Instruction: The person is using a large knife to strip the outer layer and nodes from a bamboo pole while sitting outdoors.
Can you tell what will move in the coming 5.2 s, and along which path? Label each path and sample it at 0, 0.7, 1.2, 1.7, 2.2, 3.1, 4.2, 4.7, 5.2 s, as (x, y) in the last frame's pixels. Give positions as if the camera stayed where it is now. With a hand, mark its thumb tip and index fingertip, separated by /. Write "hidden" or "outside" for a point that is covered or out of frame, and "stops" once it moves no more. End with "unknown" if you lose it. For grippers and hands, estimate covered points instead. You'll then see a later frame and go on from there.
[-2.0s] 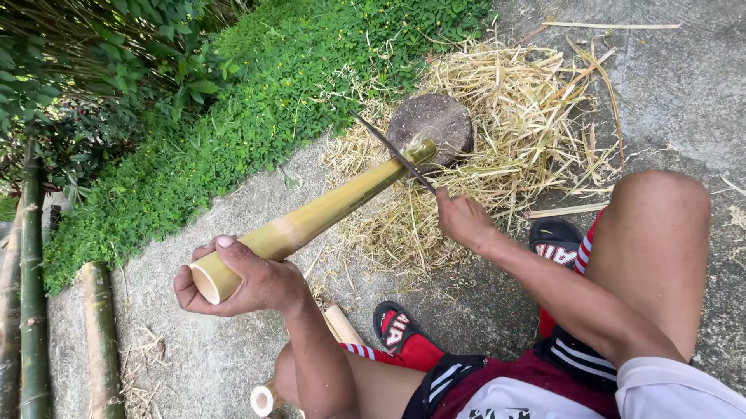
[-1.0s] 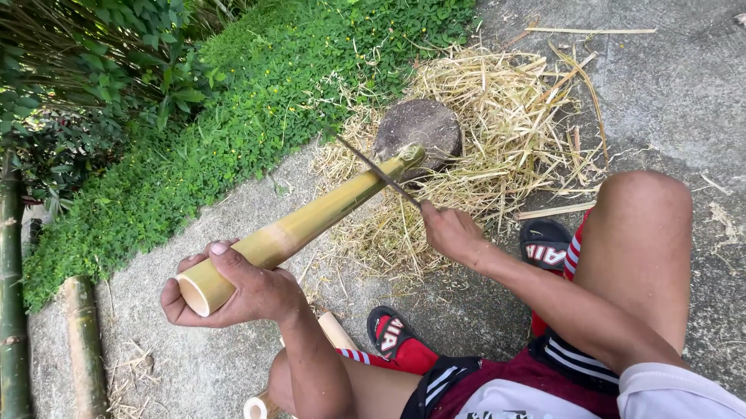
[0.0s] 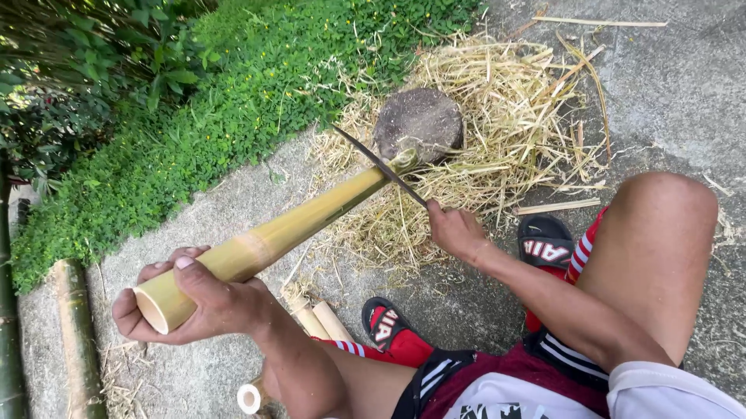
bamboo pole section: (277, 237) (276, 235) (285, 240) (290, 240) (282, 237) (276, 239) (273, 245) (269, 244) (272, 254)
large dark-bladed knife: (389, 172) (362, 187) (364, 191) (388, 175) (379, 168) (392, 163) (389, 170) (393, 168) (406, 174)
left hand: (180, 268)/(122, 302) (172, 265)/(118, 295) (186, 270)/(131, 300) (189, 279)/(127, 305) (185, 285)/(123, 314) (178, 282)/(115, 312) (163, 280)/(113, 305) (159, 279)/(107, 308) (170, 279)/(110, 308)
right hand: (441, 218)/(438, 217) (428, 221)/(419, 204) (414, 235)/(412, 219) (433, 224)/(431, 223) (428, 210)/(426, 211) (440, 207)/(440, 209) (439, 208)/(436, 207) (442, 209)/(440, 206) (449, 212)/(448, 214)

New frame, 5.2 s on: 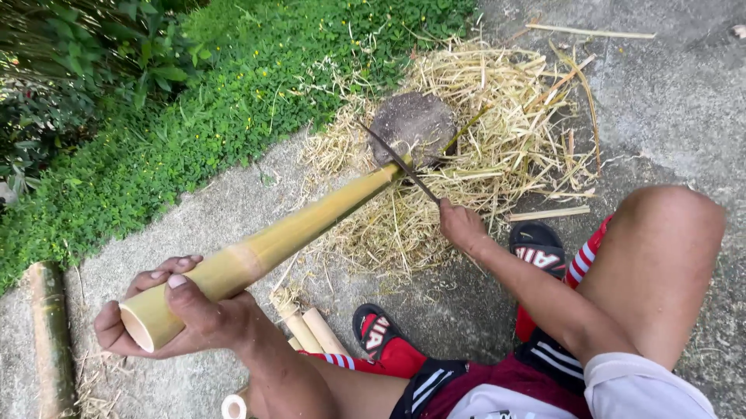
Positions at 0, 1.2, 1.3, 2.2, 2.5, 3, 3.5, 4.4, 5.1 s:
bamboo pole section: (270, 247) (287, 239) (292, 235) (276, 235) (277, 234) (274, 239) (277, 233) (273, 235) (271, 238)
large dark-bladed knife: (404, 169) (324, 207) (286, 226) (367, 174) (416, 161) (407, 164) (435, 168) (371, 175) (388, 169)
left hand: (166, 271)/(103, 299) (186, 268)/(130, 290) (186, 268)/(133, 287) (161, 267)/(119, 289) (163, 269)/(113, 287) (160, 271)/(119, 289) (166, 266)/(123, 288) (157, 264)/(113, 289) (155, 271)/(108, 293)
right hand: (447, 208)/(445, 210) (409, 259)/(396, 230) (394, 273)/(383, 247) (431, 215)/(430, 216) (450, 202)/(452, 206) (452, 203)/(453, 210) (468, 214)/(464, 210) (431, 216)/(427, 216) (435, 210)/(437, 215)

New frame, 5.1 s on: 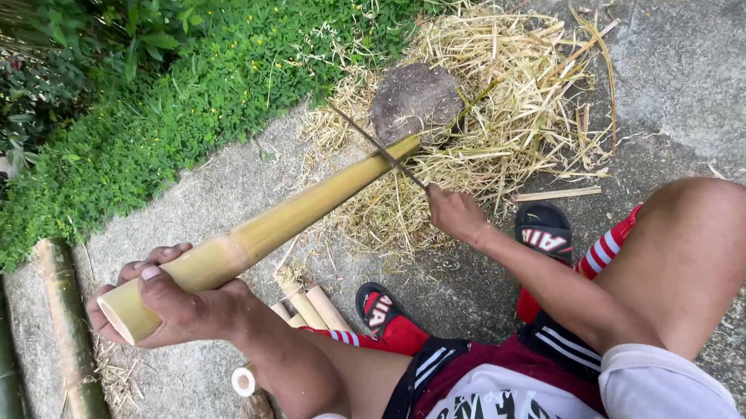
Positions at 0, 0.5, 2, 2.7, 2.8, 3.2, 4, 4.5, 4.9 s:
bamboo pole section: (263, 234) (258, 237) (254, 238) (256, 237) (255, 235) (258, 231) (281, 242) (274, 229) (266, 235)
large dark-bladed knife: (387, 156) (386, 155) (378, 156) (372, 159) (405, 148) (436, 150) (296, 198) (370, 158) (333, 185)
left hand: (144, 272)/(99, 295) (141, 278)/(93, 301) (137, 273)/(88, 300) (137, 272)/(89, 299) (135, 278)/(89, 303) (142, 283)/(92, 293) (206, 293)/(158, 297) (187, 285)/(139, 289) (169, 285)/(120, 292)
right hand: (436, 198)/(437, 202) (434, 199)/(435, 200) (430, 204)/(429, 201) (432, 207)/(426, 198) (447, 199)/(446, 199) (455, 208)/(452, 205) (398, 255)/(399, 245) (429, 204)/(433, 209) (412, 229)/(418, 227)

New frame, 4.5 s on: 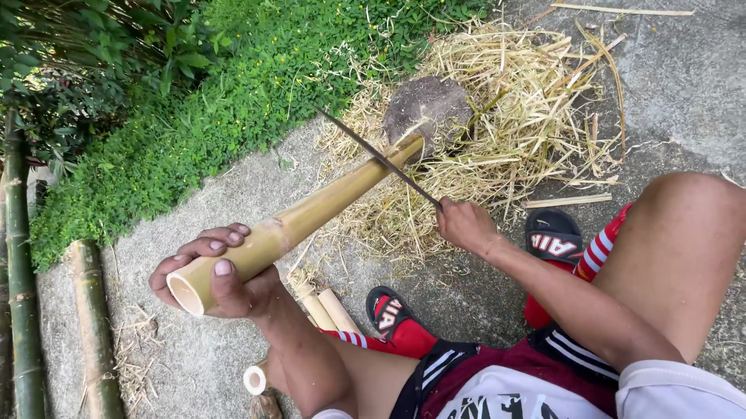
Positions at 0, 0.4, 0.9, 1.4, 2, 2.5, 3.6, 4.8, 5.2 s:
bamboo pole section: (298, 222) (291, 228) (285, 232) (285, 234) (287, 240) (285, 235) (280, 236) (279, 231) (300, 235)
large dark-bladed knife: (387, 164) (351, 188) (372, 177) (436, 173) (446, 174) (342, 195) (442, 171) (401, 169) (322, 212)
left hand: (219, 270)/(174, 272) (203, 268)/(158, 274) (191, 273)/(145, 280) (191, 271)/(141, 279) (192, 272)/(149, 279) (188, 274)/(144, 284) (185, 275)/(139, 285) (180, 273)/(133, 281) (223, 278)/(177, 278)
right hand: (443, 210)/(447, 215) (426, 233)/(432, 231) (440, 217)/(445, 221) (463, 206)/(465, 213) (475, 212)/(479, 219) (422, 230)/(427, 228) (466, 210)/(469, 216) (444, 217)/(444, 223) (399, 277)/(409, 260)

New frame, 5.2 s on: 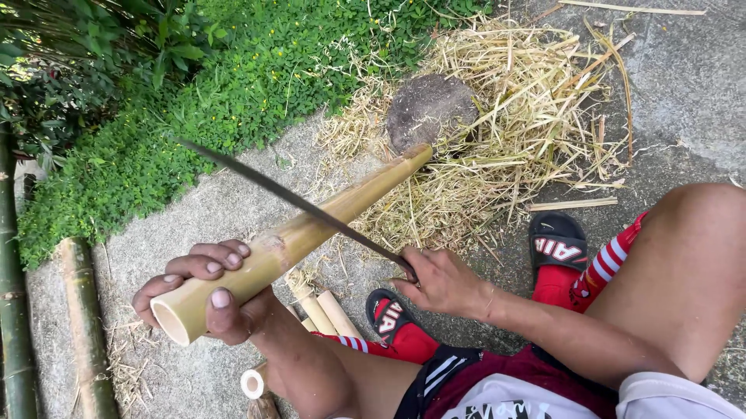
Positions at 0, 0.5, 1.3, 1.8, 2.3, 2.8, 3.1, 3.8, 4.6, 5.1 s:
bamboo pole section: (294, 240) (300, 234) (285, 238) (286, 245) (283, 244) (280, 243) (278, 245) (276, 244) stops
large dark-bladed knife: (317, 213) (352, 179) (396, 170) (417, 163) (445, 172) (423, 165) (385, 176) (434, 172) (382, 172) (435, 155)
left hand: (213, 287)/(165, 288) (221, 294)/(171, 293) (205, 296)/(156, 294) (205, 299)/(154, 297) (200, 300)/(150, 296) (191, 291)/(142, 296) (182, 286)/(135, 291) (185, 291)/(135, 297) (177, 288)/(131, 297) (175, 291)/(118, 291)
right hand: (396, 278)/(407, 261) (434, 245)/(433, 236) (452, 222)/(452, 222) (464, 222)/(460, 211) (479, 225)/(477, 222) (464, 223)/(462, 218) (449, 227)/(449, 226) (464, 222)/(462, 220) (446, 228)/(446, 227) (461, 226)/(463, 224)

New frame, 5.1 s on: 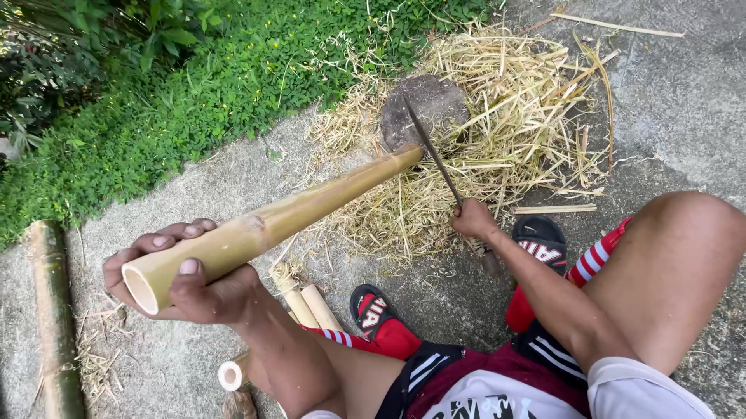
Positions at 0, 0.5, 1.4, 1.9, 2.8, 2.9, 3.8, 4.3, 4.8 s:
bamboo pole section: (277, 222) (295, 230) (299, 226) (291, 224) (280, 220) (281, 231) (295, 221) stops
large dark-bladed knife: (434, 155) (319, 201) (374, 179) (401, 167) (416, 164) (417, 165) (314, 197) (327, 194) (338, 192)
left hand: (183, 261)/(123, 259) (223, 276)/(164, 270) (213, 270)/(167, 267) (194, 271)/(152, 267) (176, 267)/(133, 267) (175, 267)/(134, 269) (206, 259)/(164, 258) (206, 259)/(164, 262) (202, 262)/(160, 263)
right hand: (455, 226)/(458, 223) (406, 258)/(408, 248) (426, 235)/(425, 229) (446, 225)/(443, 225) (452, 221)/(448, 213) (459, 226)/(454, 213) (404, 265)/(404, 260) (408, 252)/(411, 249) (420, 243)/(417, 239)

